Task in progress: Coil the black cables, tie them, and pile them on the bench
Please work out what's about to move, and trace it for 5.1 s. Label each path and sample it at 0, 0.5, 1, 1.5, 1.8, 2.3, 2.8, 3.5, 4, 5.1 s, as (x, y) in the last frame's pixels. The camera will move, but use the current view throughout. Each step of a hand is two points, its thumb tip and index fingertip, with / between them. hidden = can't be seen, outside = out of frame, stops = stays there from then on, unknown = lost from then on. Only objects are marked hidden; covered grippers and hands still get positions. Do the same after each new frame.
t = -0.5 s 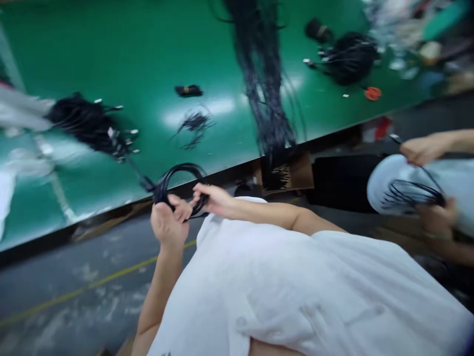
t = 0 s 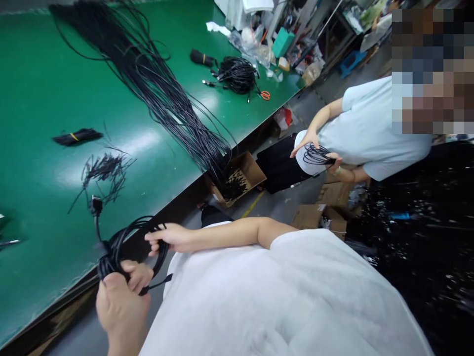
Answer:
black cable: (130, 252) (149, 271) (159, 256) (137, 253) (128, 259) (101, 275) (113, 237) (115, 245) (130, 274) (114, 255)
black twist tie: hidden hidden hidden hidden (132, 152) (147, 153) hidden hidden hidden hidden
right hand: (133, 239)/(150, 241) (139, 259)/(127, 252) (151, 248)/(156, 246) (135, 155)/(137, 156) (139, 156)/(141, 156) (150, 152)/(148, 151) (139, 252)/(150, 249) (131, 255)/(137, 260) (116, 271)/(131, 258) (88, 249)/(102, 240)

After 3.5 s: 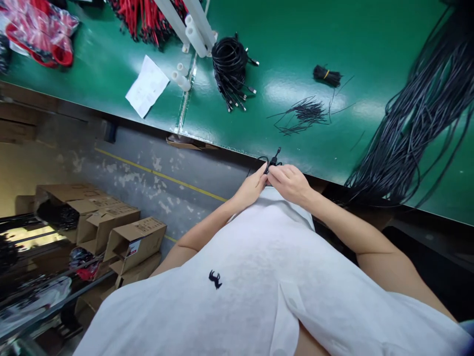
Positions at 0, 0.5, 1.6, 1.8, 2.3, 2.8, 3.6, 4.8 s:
black cable: (270, 165) (263, 190) (271, 170) (286, 126) (283, 137) (290, 170) (292, 134) (257, 79)
left hand: (271, 175)/(272, 169) (271, 174)/(271, 176) (274, 147)/(276, 144) (277, 146)/(276, 129) (291, 157)/(289, 148) (288, 154)/(288, 151) (296, 138)/(300, 138) (233, 73)/(244, 72)
right hand: (269, 180)/(264, 182) (265, 183)/(268, 182) (268, 155)/(272, 156) (276, 137)/(274, 140) (291, 149)/(289, 150) (290, 149)/(288, 151) (295, 130)/(295, 133) (280, 107)/(278, 119)

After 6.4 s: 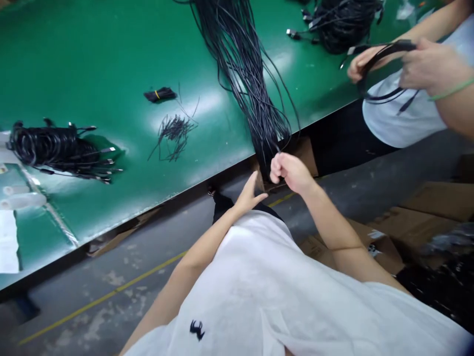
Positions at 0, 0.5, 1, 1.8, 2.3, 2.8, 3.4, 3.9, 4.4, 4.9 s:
black cable: (277, 158) (265, 134) (194, 197) (205, 223) (196, 235) (178, 241) (199, 222) (208, 232) (129, 262) (196, 249)
left hand: (265, 193)/(259, 174) (218, 205)/(215, 212) (182, 229)/(194, 230) (206, 234)/(216, 228) (167, 247)/(178, 236) (133, 255)/(139, 234) (204, 232)/(211, 230) (186, 224)/(192, 239) (55, 297)/(69, 289) (198, 256)/(212, 246)
right hand: (275, 153)/(273, 170) (342, 20)/(353, 18) unknown

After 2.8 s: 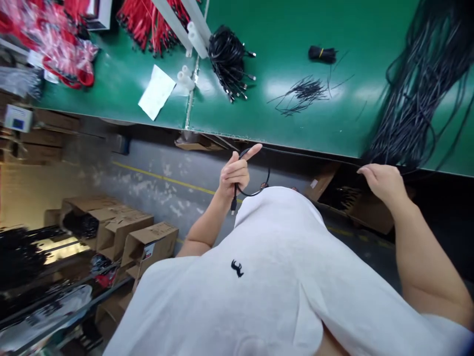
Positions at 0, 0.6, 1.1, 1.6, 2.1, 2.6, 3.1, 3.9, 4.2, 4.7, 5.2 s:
black cable: (250, 170) (290, 166) (285, 180) (234, 152) (289, 178) (272, 183) (262, 172) (295, 163) (308, 166) (309, 163) (315, 113)
left hand: (239, 150)/(249, 140) (293, 174)/(294, 178) (278, 161)/(284, 171) (199, 135)/(211, 136) (290, 183)/(290, 189) (274, 172)/(283, 174) (249, 155)/(261, 148) (310, 164)/(308, 171) (315, 155)/(317, 163) (314, 154)/(324, 155) (301, 125)/(301, 141)
right hand: (364, 170)/(358, 174) (295, 192)/(298, 194) (316, 158)/(311, 162) (354, 182)/(348, 191) (331, 143)/(320, 157) (328, 164)/(319, 168) (337, 151)/(330, 155) (337, 158)/(337, 167) (329, 149)/(326, 157) (334, 143)/(330, 152) unknown

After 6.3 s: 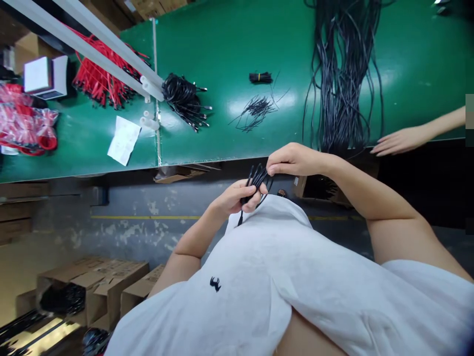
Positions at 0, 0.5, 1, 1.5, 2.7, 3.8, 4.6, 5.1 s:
black cable: (256, 182) (226, 170) (256, 190) (231, 186) (253, 194) (250, 196) (246, 182) (249, 191)
left hand: (253, 187)/(259, 193) (232, 171)/(235, 174) (243, 194)/(254, 195) (211, 179)/(225, 175) (254, 193)/(261, 198) (231, 197)/(250, 209) (236, 194)/(242, 193) (235, 192)/(245, 190)
right hand: (270, 166)/(273, 172) (281, 197)/(285, 195) (286, 167)/(288, 175) (306, 151)/(304, 159) (270, 183)/(270, 184) (253, 183)/(259, 182) (256, 179)/(258, 182) (256, 172)/(256, 177)

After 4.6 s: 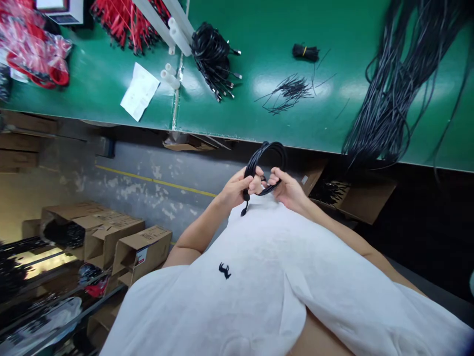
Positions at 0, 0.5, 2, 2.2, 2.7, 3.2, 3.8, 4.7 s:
black cable: (266, 167) (267, 176) (273, 180) (274, 176) (266, 169) (261, 178) (250, 175) (246, 149)
left hand: (255, 176)/(259, 178) (255, 174)/(264, 174) (264, 174)/(276, 176) (263, 169)/(278, 173) (240, 152)/(250, 166) (248, 163)/(256, 179) (246, 160)/(251, 173) (240, 140)/(246, 154)
right hand: (277, 166)/(277, 171) (280, 158)/(276, 165) (277, 162)/(269, 158) (276, 159)/(271, 156) (274, 169)/(275, 161) (263, 165)/(261, 165) (252, 160)/(253, 163) (319, 85)/(326, 89)

